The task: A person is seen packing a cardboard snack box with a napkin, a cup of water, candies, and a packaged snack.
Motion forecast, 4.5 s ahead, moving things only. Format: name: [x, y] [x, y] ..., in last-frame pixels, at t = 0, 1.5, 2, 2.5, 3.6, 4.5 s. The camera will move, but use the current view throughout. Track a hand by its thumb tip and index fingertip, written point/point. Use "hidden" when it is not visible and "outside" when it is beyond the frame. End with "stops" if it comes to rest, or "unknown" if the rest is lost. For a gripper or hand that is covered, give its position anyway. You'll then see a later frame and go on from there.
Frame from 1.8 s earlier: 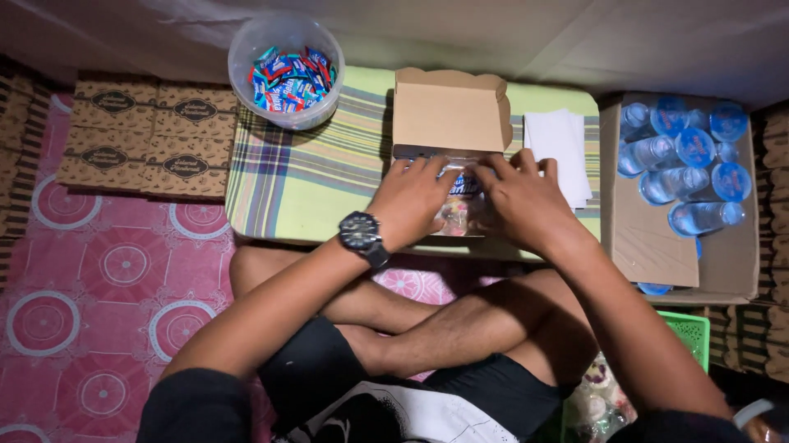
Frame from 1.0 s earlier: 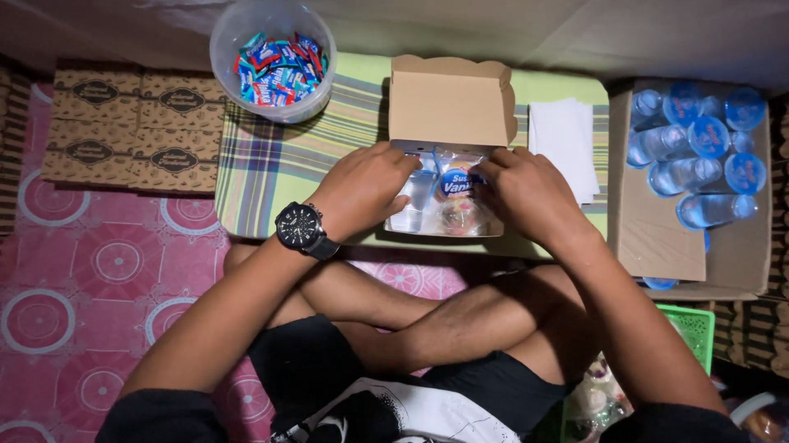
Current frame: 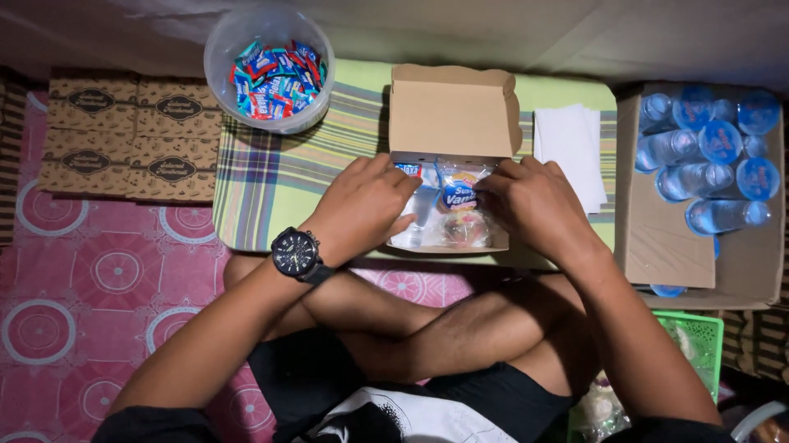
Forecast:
patterned brown cardboard snack box: [450, 185] [448, 185] [451, 175] [456, 160] [451, 190] [451, 194]
left hand: [410, 216]/[408, 186] [417, 230]/[430, 183] [400, 148]/[391, 128] [396, 113]/[394, 83] [376, 193]/[399, 172] [375, 209]/[408, 187]
right hand: [490, 208]/[486, 192] [466, 229]/[455, 189] [514, 162]/[522, 137] [517, 122]/[523, 104] [521, 220]/[504, 188] [517, 233]/[507, 205]

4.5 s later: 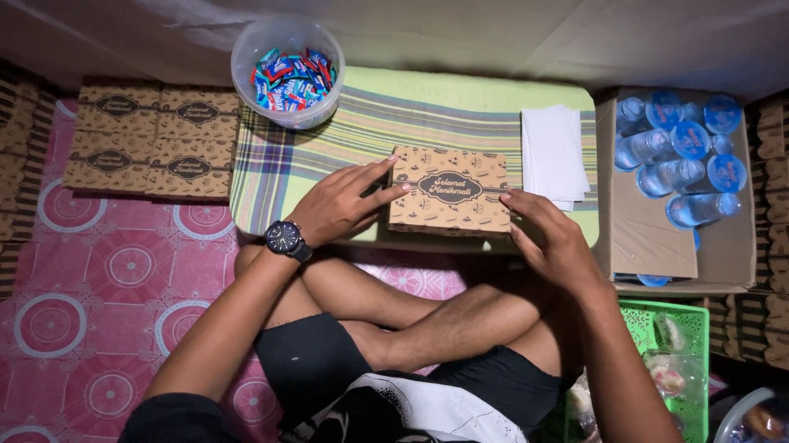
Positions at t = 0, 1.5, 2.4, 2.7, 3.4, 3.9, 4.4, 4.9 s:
left hand: [378, 207]/[409, 185] [460, 251]/[471, 175] [446, 245]/[477, 189] [445, 237]/[480, 192] [458, 203]/[469, 154] [453, 198]/[450, 143] [405, 165]/[390, 113] [398, 162]/[389, 120]
right hand: [511, 226]/[501, 199] [507, 240]/[512, 214] [491, 244]/[497, 237] [494, 243]/[498, 235] [473, 194]/[493, 153] [457, 184]/[466, 140] [486, 176]/[496, 132] [482, 195]/[516, 134]

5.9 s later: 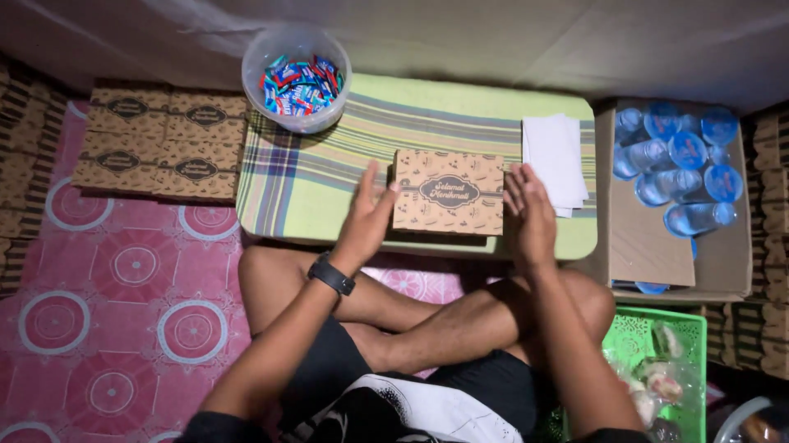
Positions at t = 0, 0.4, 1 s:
patterned brown cardboard snack box: [449, 193] [458, 198] [366, 185]
left hand: [398, 188]/[377, 161] [412, 196]/[404, 173] [307, 184]/[298, 152]
right hand: [529, 190]/[528, 167] [515, 206]/[517, 179] [515, 175]/[505, 154]

